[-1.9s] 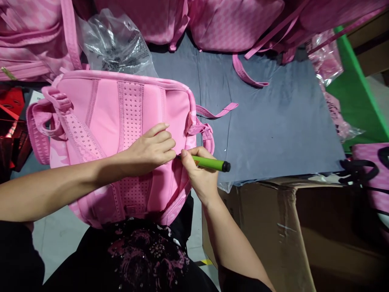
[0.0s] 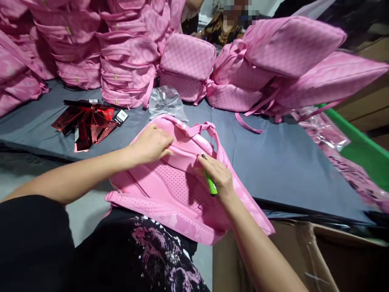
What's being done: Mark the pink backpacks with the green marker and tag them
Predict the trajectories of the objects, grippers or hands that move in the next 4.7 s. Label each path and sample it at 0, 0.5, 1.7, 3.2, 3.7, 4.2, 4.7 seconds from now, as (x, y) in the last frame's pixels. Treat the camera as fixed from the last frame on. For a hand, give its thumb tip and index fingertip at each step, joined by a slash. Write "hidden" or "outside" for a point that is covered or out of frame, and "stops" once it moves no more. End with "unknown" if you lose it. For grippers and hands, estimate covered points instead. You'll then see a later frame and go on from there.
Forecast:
pink backpack: (182, 185) (182, 182) (179, 169) (176, 166) (180, 166) (193, 177) (195, 176)
green marker: (209, 178) (192, 178) (204, 147) (197, 150) (196, 150) (192, 156) (192, 153)
left hand: (172, 154)/(168, 150) (181, 143)/(196, 124) (187, 139)/(200, 124) (186, 138)/(198, 125) (180, 141)/(197, 123) (169, 137)/(195, 123) (164, 136)/(186, 113)
right hand: (198, 166)/(193, 158) (180, 165)/(180, 153) (193, 147)/(192, 144) (188, 147)/(186, 146) (187, 145)/(185, 148) (184, 151)/(182, 149) (183, 149)/(182, 147)

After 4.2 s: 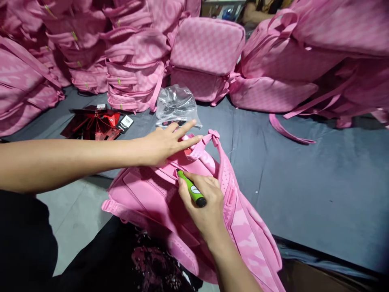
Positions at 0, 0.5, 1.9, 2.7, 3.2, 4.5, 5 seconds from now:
pink backpack: (191, 215) (195, 214) (183, 197) (177, 194) (177, 194) (173, 159) (162, 174)
green marker: (191, 188) (193, 182) (180, 168) (177, 164) (179, 165) hidden hidden
small black and pink card: hidden hidden hidden hidden hidden (176, 124) (203, 110)
left hand: (168, 154)/(202, 138) (162, 152)/(191, 125) (166, 146)/(190, 126) (165, 147)/(189, 127) (165, 146)/(189, 127) (162, 143)/(178, 131) (158, 146)/(177, 125)
right hand: (181, 179)/(180, 176) (181, 176)/(180, 172) (173, 164)/(170, 155) (172, 164)/(170, 154) (172, 164)/(169, 155) (178, 126)/(177, 126) (200, 108)/(195, 110)

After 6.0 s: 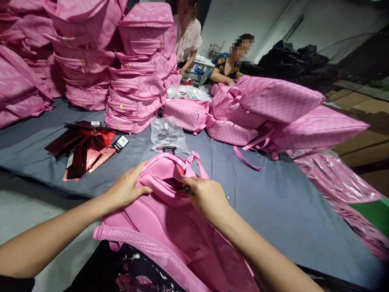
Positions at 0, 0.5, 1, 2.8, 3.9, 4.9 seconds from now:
pink backpack: (173, 227) (171, 222) (172, 226) (193, 102) stops
green marker: (188, 190) (171, 194) (156, 182) (206, 160) (172, 161) (172, 161)
red and black hang tag bunch: hidden hidden hidden hidden (100, 135) (94, 126)
left hand: (152, 186)/(150, 160) (149, 187)/(148, 167) (147, 187)/(148, 167) (175, 122)/(181, 115) (89, 131)/(93, 131) (96, 116)/(100, 119)
right hand: (192, 191)/(182, 190) (173, 189)/(169, 191) (149, 184)/(153, 183) (199, 157)/(201, 152) (101, 145)/(98, 148) (100, 115)/(104, 120)

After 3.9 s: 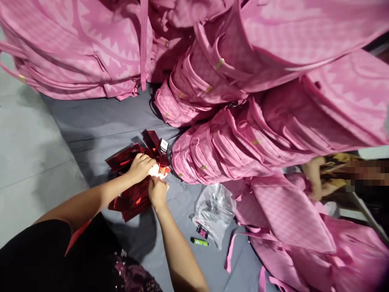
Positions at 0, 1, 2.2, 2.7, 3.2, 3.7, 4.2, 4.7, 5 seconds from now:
red and black hang tag bunch: (158, 171) (160, 161) (164, 154) (170, 149) (168, 149) (167, 152) (165, 154) stops
left hand: (152, 162)/(155, 162) (168, 145)/(169, 150) (173, 150)/(177, 148) (171, 141)/(171, 141) (178, 145)/(179, 146) (176, 149)/(176, 151) (173, 150)/(172, 152) stops
right hand: (152, 183)/(148, 184) (173, 151)/(172, 152) (188, 149)/(185, 152) (186, 144)/(184, 144) (183, 142)/(181, 146) (180, 147)/(177, 148) (178, 149)/(174, 150) stops

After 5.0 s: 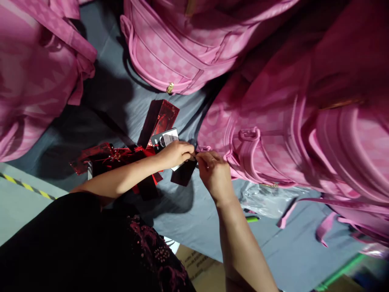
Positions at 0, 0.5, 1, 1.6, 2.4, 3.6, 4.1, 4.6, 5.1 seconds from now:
red and black hang tag bunch: (184, 171) (183, 166) (186, 170) (184, 171) (183, 177) (187, 177) (183, 176) (177, 179) (175, 182)
left hand: (189, 154)/(190, 159) (197, 153)/(199, 155) (202, 155)/(204, 159) (192, 155)/(195, 156) (188, 156)/(192, 158) (186, 157)/(190, 162) (189, 159)/(190, 164) (189, 160)/(192, 160) (191, 160)/(192, 160)
right hand: (198, 157)/(193, 160) (206, 158)/(200, 158) (209, 159)/(203, 160) (202, 158)/(196, 162) (198, 161)/(195, 164) (201, 159)/(198, 159) (200, 159)/(199, 157) (194, 159)/(199, 156) (195, 159)/(198, 155)

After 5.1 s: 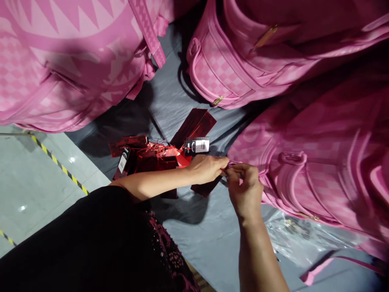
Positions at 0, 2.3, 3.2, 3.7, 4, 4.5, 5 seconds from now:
red and black hang tag bunch: (207, 185) (204, 186) (220, 172) stops
red and black hang tag bunch: hidden hidden (197, 230) (218, 201) (231, 184) (251, 155) (249, 166)
left hand: (222, 170)/(223, 170) (221, 168)/(222, 170) (173, 148)/(160, 120) (253, 153)/(264, 151) (250, 140)/(262, 143) (279, 141)/(284, 149) (254, 157)/(288, 151)
right hand: (229, 169)/(233, 167) (225, 168)/(237, 167) (200, 178)/(192, 181) (283, 176)/(309, 163) (293, 169)/(291, 155) (309, 166)/(294, 170) (366, 162)/(354, 166)

